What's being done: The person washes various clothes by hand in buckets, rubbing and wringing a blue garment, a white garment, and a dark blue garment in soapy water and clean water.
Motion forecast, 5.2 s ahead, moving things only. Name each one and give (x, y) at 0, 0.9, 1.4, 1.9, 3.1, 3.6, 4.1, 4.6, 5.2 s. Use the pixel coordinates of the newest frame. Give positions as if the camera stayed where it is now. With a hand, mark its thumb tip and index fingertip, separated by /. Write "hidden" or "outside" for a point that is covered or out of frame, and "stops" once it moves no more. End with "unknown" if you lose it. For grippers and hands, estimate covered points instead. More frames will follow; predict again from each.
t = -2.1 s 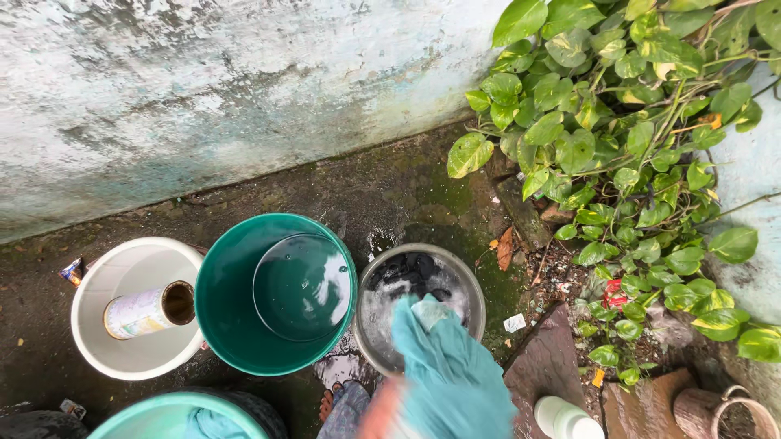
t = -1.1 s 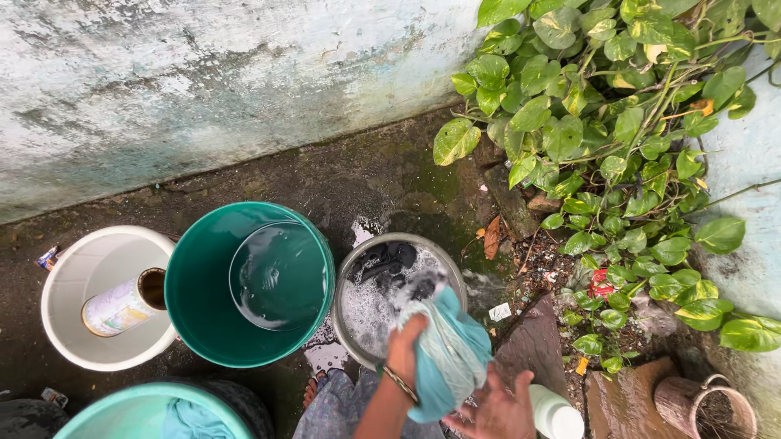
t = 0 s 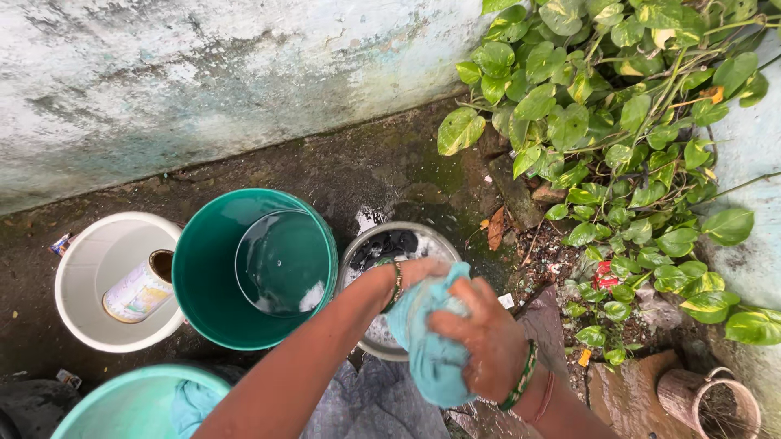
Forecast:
light blue garment: (433, 335) (416, 307) (334, 291) (237, 274) (113, 280) (126, 299) (203, 247) (276, 285) (302, 274)
left hand: (439, 260)/(461, 272) (350, 248)/(373, 248) (262, 286)/(219, 216) (216, 229)/(215, 173) outside (91, 154)/(90, 105) (207, 234)/(204, 218) (222, 262)/(219, 253) (271, 276)/(277, 276)
right hand: (448, 350)/(433, 324) (455, 298)/(466, 278) (402, 252)/(420, 231) (267, 189)/(283, 182) (209, 169)/(197, 172) (123, 171)/(118, 154) (81, 100)/(112, 129) (332, 282)/(333, 251) (360, 288)/(350, 263)

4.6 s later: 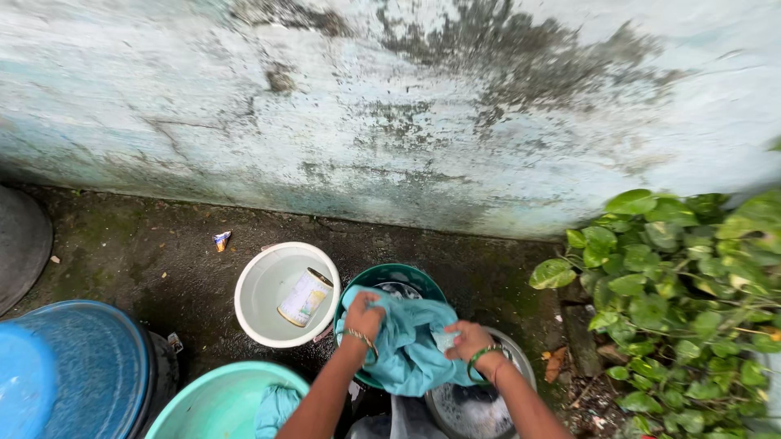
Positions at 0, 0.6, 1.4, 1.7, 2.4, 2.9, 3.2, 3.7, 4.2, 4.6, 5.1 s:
light blue garment: (405, 341) (404, 333) (387, 299) (392, 311) (396, 325) (400, 303) (400, 305) (400, 297) (402, 296) (422, 261) (447, 232)
left hand: (380, 311)/(377, 303) (385, 327)/(388, 328) (359, 315)/(349, 289) (345, 327)/(359, 320) (371, 375)/(377, 355) (369, 334)/(382, 305) (393, 333)/(387, 300) (387, 301)/(376, 292) (383, 319)/(392, 297) (403, 296)/(398, 258) (398, 261)/(410, 215)
right hand: (444, 355)/(447, 330) (445, 363)/(440, 338) (416, 274)/(416, 276) (420, 317)/(411, 315) (424, 368)/(423, 367) (430, 321)/(425, 306) (422, 324)/(416, 309) (404, 321)/(406, 304) (429, 305)/(428, 295) (448, 267)/(444, 244) (487, 243)/(475, 203)

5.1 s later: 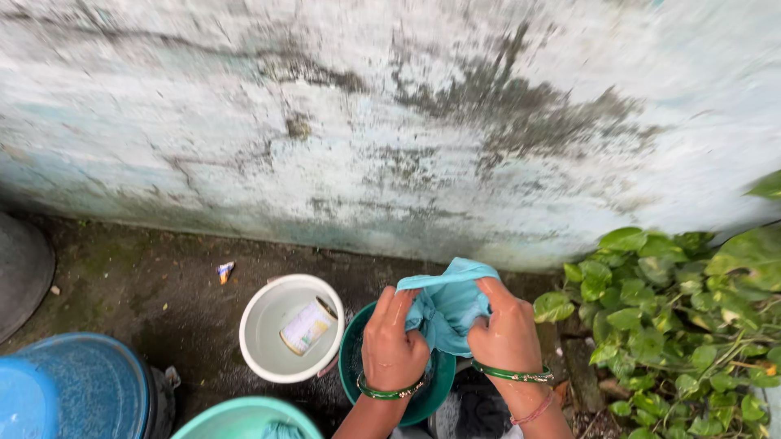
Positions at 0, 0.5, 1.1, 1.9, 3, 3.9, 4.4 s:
light blue garment: (447, 305) (403, 341) (408, 332) (462, 384) (423, 380) (431, 385) (433, 357)
left hand: (401, 332)/(413, 288) (393, 370)/(392, 338) (395, 346)/(394, 330) (417, 346)/(415, 343) (411, 404)/(433, 392) (374, 344)/(408, 340) (405, 320)/(408, 324)
right hand: (485, 316)/(473, 278) (421, 355)/(422, 334) (408, 348)/(406, 346) (442, 360)/(446, 359) (431, 351)/(400, 351) (469, 382)/(446, 385) (498, 373)/(462, 383)

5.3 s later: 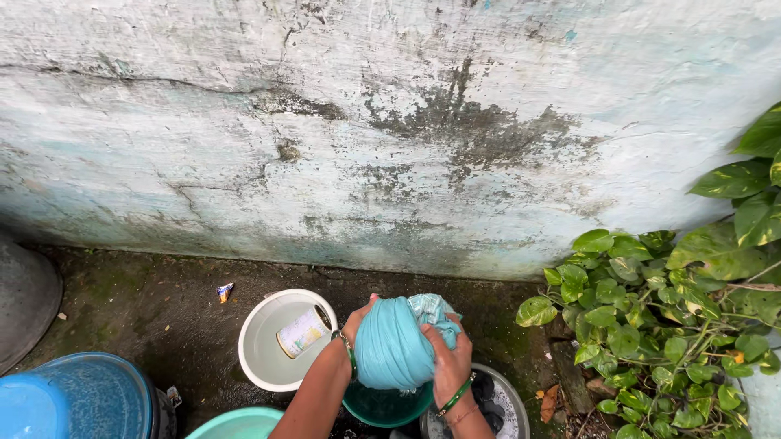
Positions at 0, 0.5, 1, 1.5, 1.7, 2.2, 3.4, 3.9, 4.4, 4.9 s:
light blue garment: (400, 341) (403, 335) (392, 334) (391, 332) (393, 333) (417, 318) (397, 360) (304, 428) outside outside
left hand: (373, 293)/(395, 312) (409, 281)/(415, 314) (423, 289)/(425, 308) (430, 315)/(429, 321) (430, 312)/(425, 316) (375, 269)/(406, 286) (326, 320)/(364, 323) outside/(235, 427) outside outside
right hand: (429, 325)/(432, 313) (408, 344)/(421, 324) (386, 355)/(390, 334) (387, 372)/(375, 349) (388, 371)/(378, 347) (425, 299)/(435, 292) (408, 330)/(411, 329) (279, 394)/(288, 391) outside outside

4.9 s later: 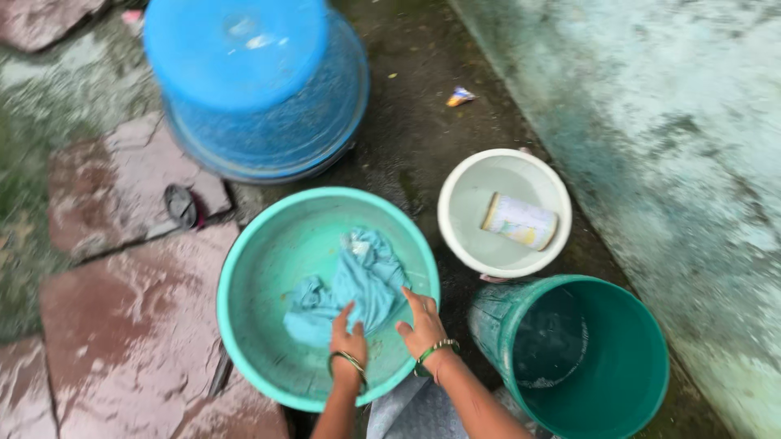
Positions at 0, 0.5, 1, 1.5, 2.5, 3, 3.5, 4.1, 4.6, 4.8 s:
left hand: (359, 327)/(351, 308) (600, 418)/(603, 374) outside outside outside outside outside (527, 438)/(533, 432) outside outside
right hand: (397, 324)/(403, 283) (607, 420)/(641, 397) outside outside outside outside outside outside outside outside

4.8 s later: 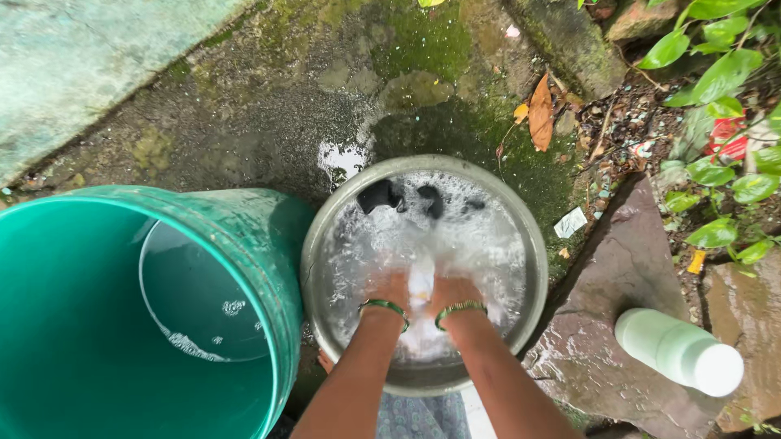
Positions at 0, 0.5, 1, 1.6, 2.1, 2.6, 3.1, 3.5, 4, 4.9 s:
white garment with orange trim: (422, 287) (453, 282) outside outside outside hidden hidden hidden hidden hidden
left hand: (402, 301)/(407, 250) (408, 338)/(417, 264) outside/(469, 368) (458, 304)/(426, 243) unknown
right hand: (429, 301)/(433, 246) (466, 298)/(466, 274) outside unknown

